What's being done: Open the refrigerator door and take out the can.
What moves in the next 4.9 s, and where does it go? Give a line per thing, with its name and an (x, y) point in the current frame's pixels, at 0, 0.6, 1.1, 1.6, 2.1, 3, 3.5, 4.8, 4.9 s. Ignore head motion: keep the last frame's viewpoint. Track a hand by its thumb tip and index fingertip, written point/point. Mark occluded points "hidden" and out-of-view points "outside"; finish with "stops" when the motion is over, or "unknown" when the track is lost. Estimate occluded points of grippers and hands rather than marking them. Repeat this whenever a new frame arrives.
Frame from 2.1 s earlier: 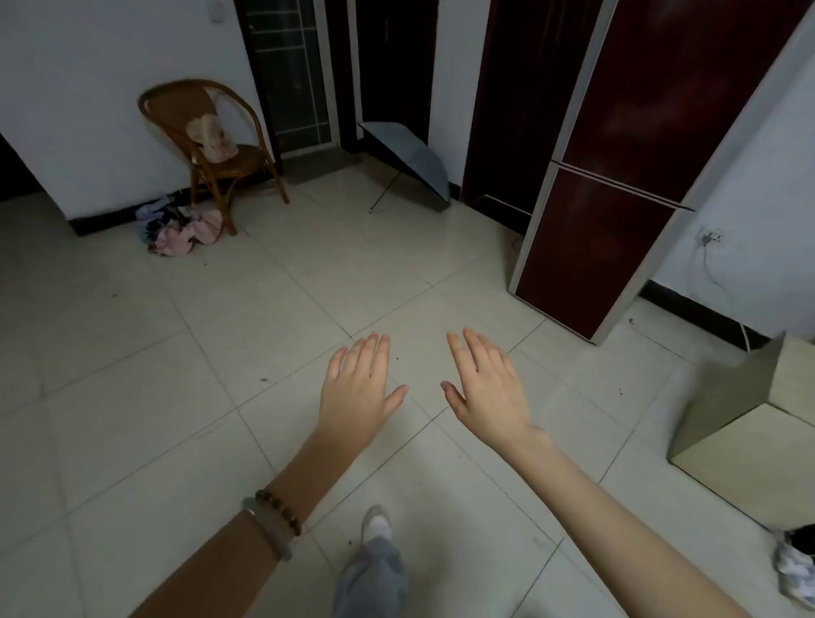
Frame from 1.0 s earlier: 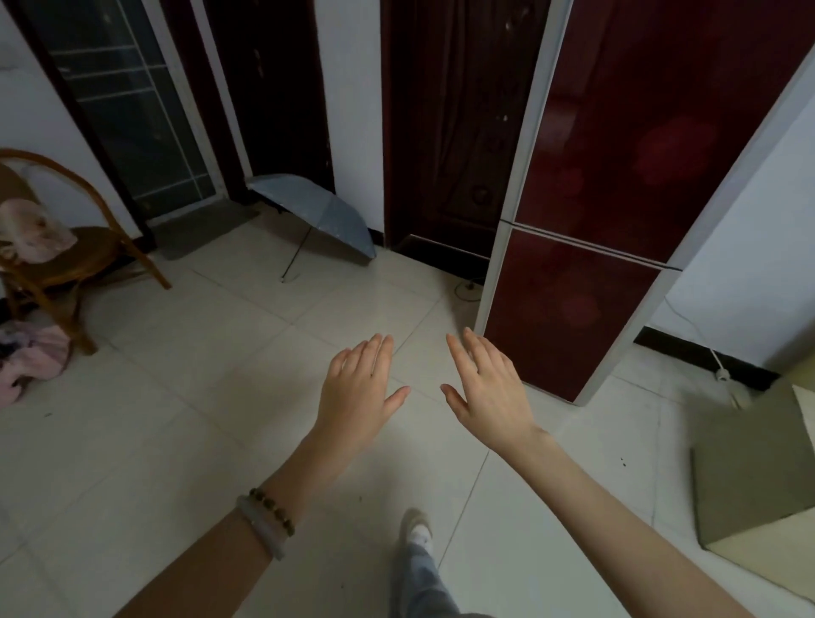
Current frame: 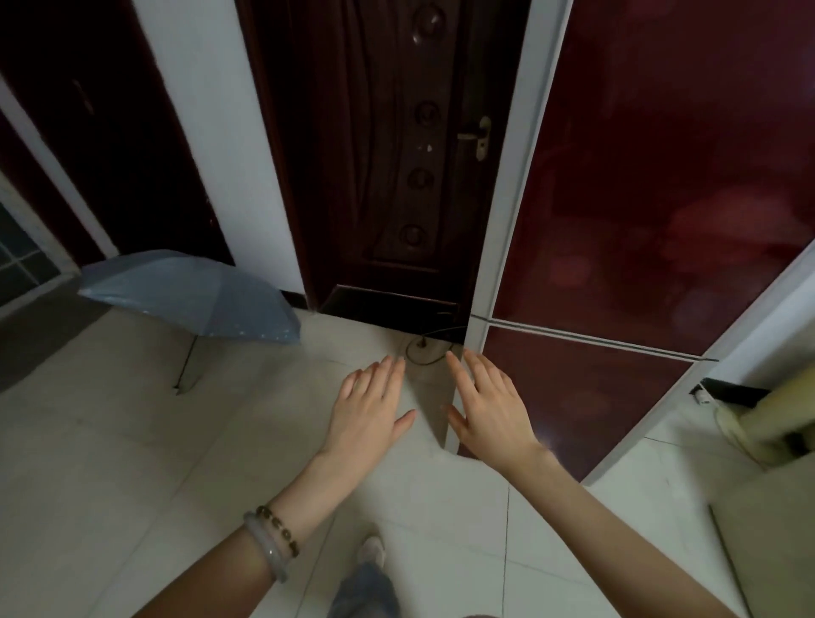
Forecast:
dark red upper refrigerator door: (656, 159) (656, 159) (656, 159) (656, 159) (656, 159) (735, 154) (800, 210) outside outside
left hand: (412, 418)/(393, 366) (406, 303)/(402, 264) (442, 261)/(437, 228) (511, 192)/(493, 164) (500, 205)/(498, 174) (524, 288)/(550, 253) (644, 405)/(678, 341) outside outside
right hand: (445, 415)/(454, 356) (433, 307)/(445, 261) (490, 252)/(497, 211) (540, 169)/(534, 125) (540, 183)/(534, 126) (547, 237)/(609, 179) (682, 338)/(804, 271) outside outside

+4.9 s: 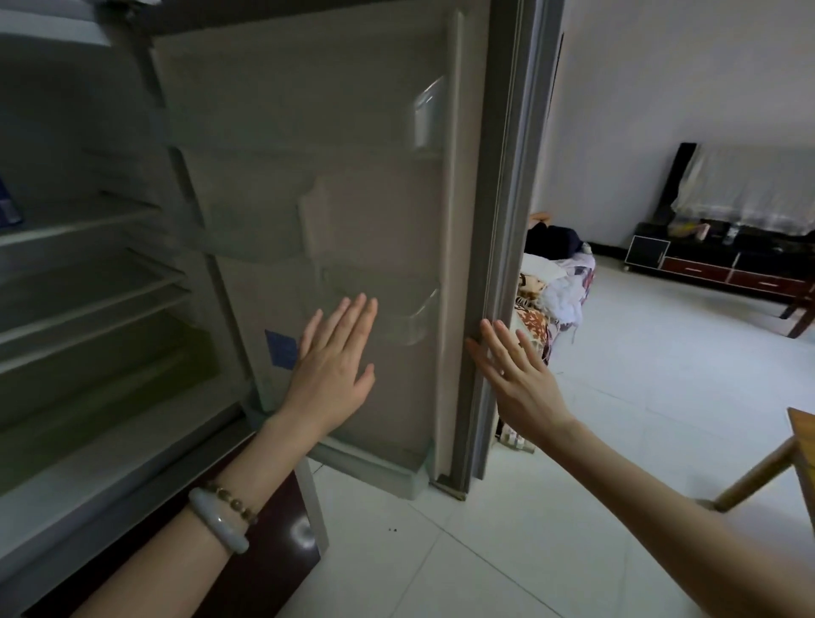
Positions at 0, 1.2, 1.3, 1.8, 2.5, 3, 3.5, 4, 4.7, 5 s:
dark red upper refrigerator door: (350, 242) (307, 214) stops
blue soda can: (6, 204) (6, 204) (6, 204) (6, 204) (6, 204) (6, 204) (6, 204) (6, 204) (6, 204) outside
left hand: (370, 365)/(369, 300) (418, 281)/(418, 236) (419, 280)/(418, 235) (422, 271)/(421, 229) (335, 327)/(322, 279) (169, 385)/(67, 353) outside outside outside outside
right hand: (508, 377)/(474, 333) (474, 297)/(452, 257) (472, 293)/(450, 254) (467, 287)/(449, 250) (396, 327)/(376, 287) (243, 358)/(216, 312) (80, 333)/(59, 283) (29, 267)/(7, 216) outside/(7, 161) (7, 205)/outside

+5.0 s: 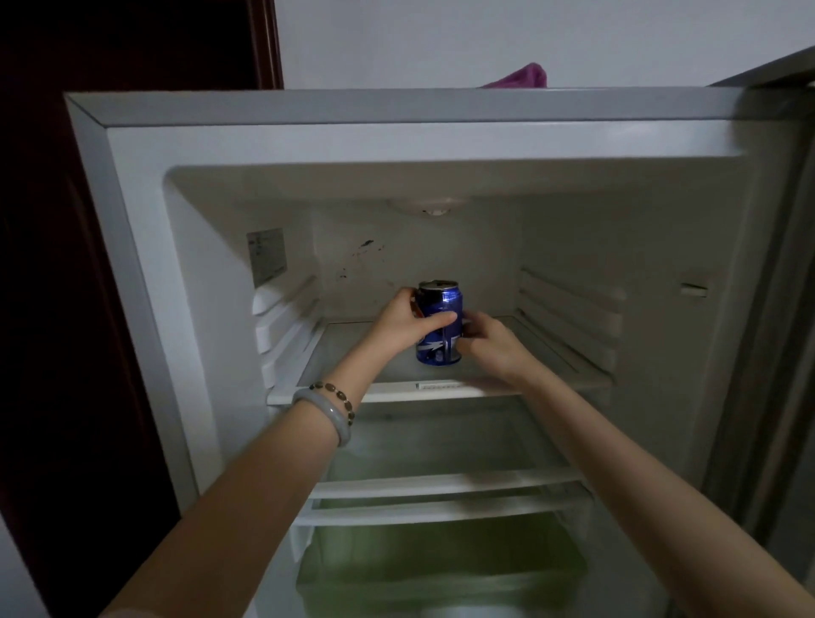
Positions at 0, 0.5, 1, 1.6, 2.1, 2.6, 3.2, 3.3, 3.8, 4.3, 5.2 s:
dark red upper refrigerator door: (787, 382) (787, 382) (787, 382) (787, 382) (787, 382) (787, 382) (787, 382) (787, 382) (787, 382) (787, 382) (740, 429)
blue soda can: (438, 324) (440, 320) (433, 395) outside hidden hidden hidden hidden hidden hidden hidden
left hand: (455, 319)/(430, 299) (464, 319)/(431, 298) (464, 413)/(421, 361) outside/(494, 603) unknown
right hand: (458, 346)/(454, 320) (464, 353)/(444, 327) (477, 463)/(458, 381) outside unknown

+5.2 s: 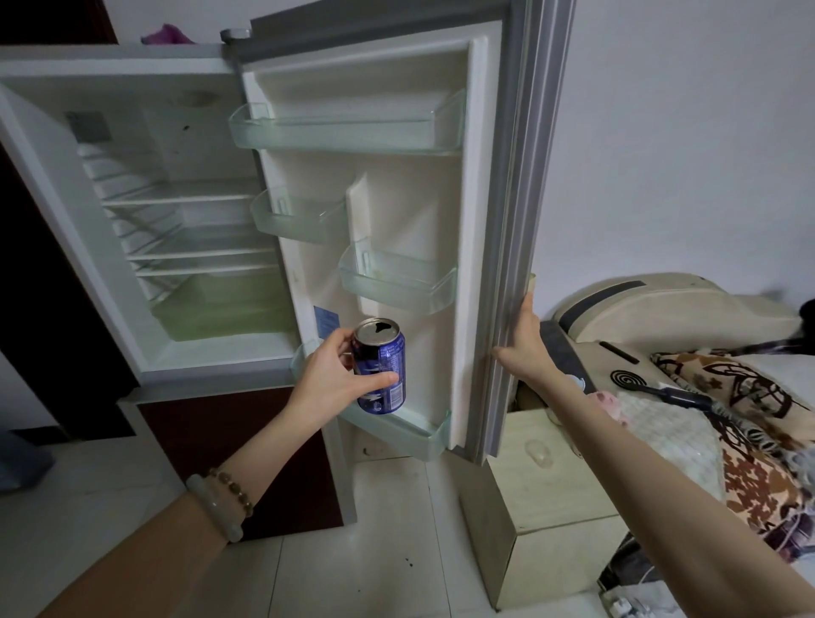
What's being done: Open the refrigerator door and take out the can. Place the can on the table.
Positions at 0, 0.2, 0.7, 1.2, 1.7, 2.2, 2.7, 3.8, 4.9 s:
dark red upper refrigerator door: (401, 236) (393, 239) (368, 258) (277, 285) (219, 267) (190, 240) (196, 227) (258, 213) (294, 253)
blue soda can: (379, 366) (375, 366) (327, 412) (211, 475) (7, 545) outside outside outside outside
left hand: (395, 380)/(367, 338) (390, 379)/(361, 338) (346, 434)/(319, 380) (234, 495)/(201, 440) (41, 559)/outside outside outside outside outside/(4, 260)
right hand: (495, 350)/(530, 293) (489, 361)/(527, 298) (455, 414)/(466, 348) (332, 449)/(297, 406) (162, 449)/(103, 423) outside outside (24, 300)/(24, 285) (20, 292)/(28, 268)

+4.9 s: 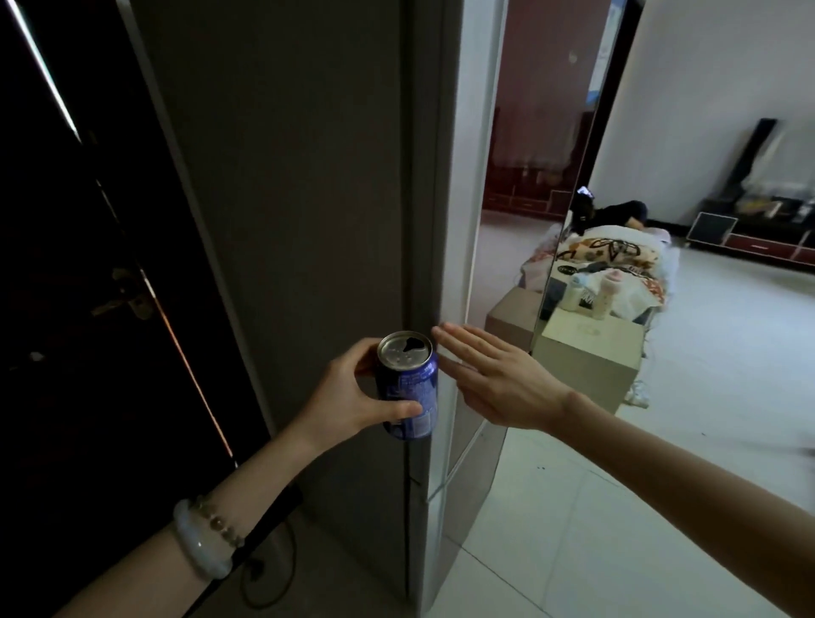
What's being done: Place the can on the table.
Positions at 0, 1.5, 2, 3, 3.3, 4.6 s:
dark red upper refrigerator door: (516, 229) (505, 479) stops
blue soda can: (407, 385) outside hidden hidden hidden outside
right hand: (459, 384)/(430, 345) outside unknown

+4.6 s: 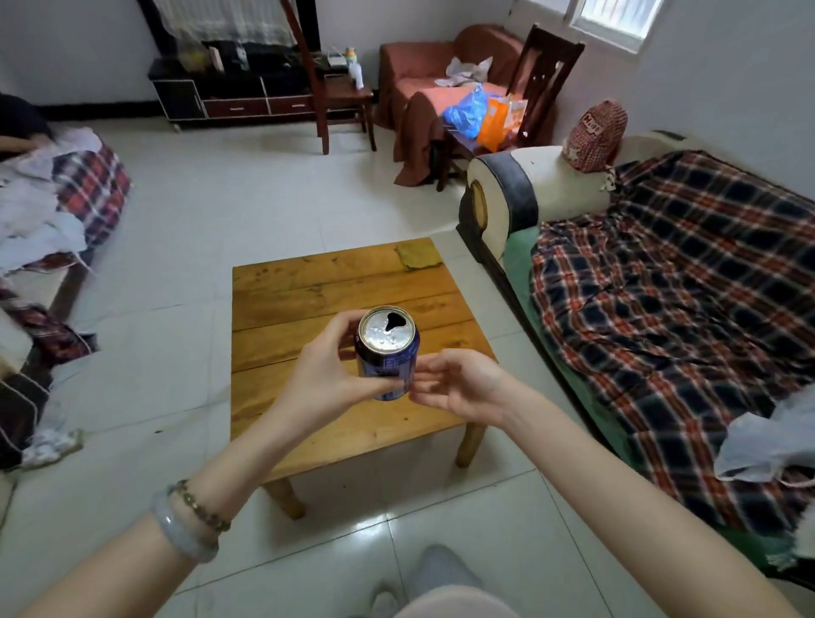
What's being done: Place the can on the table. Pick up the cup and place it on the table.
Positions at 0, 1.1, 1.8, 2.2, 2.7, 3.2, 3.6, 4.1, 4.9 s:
blue soda can: (387, 352) (365, 305) (367, 334) (368, 335) (368, 335) (368, 335) hidden hidden hidden
left hand: (407, 388)/(385, 317) (379, 313)/(360, 289) (378, 340)/(361, 323) (364, 343)/(342, 313) (323, 335)/(287, 290) (144, 497)/(32, 483) outside outside unknown
right hand: (423, 371)/(398, 369) (385, 326)/(376, 322) (385, 346)/(375, 343) (393, 323)/(384, 314) (347, 292)/(325, 267) (179, 430)/(112, 411) outside outside outside

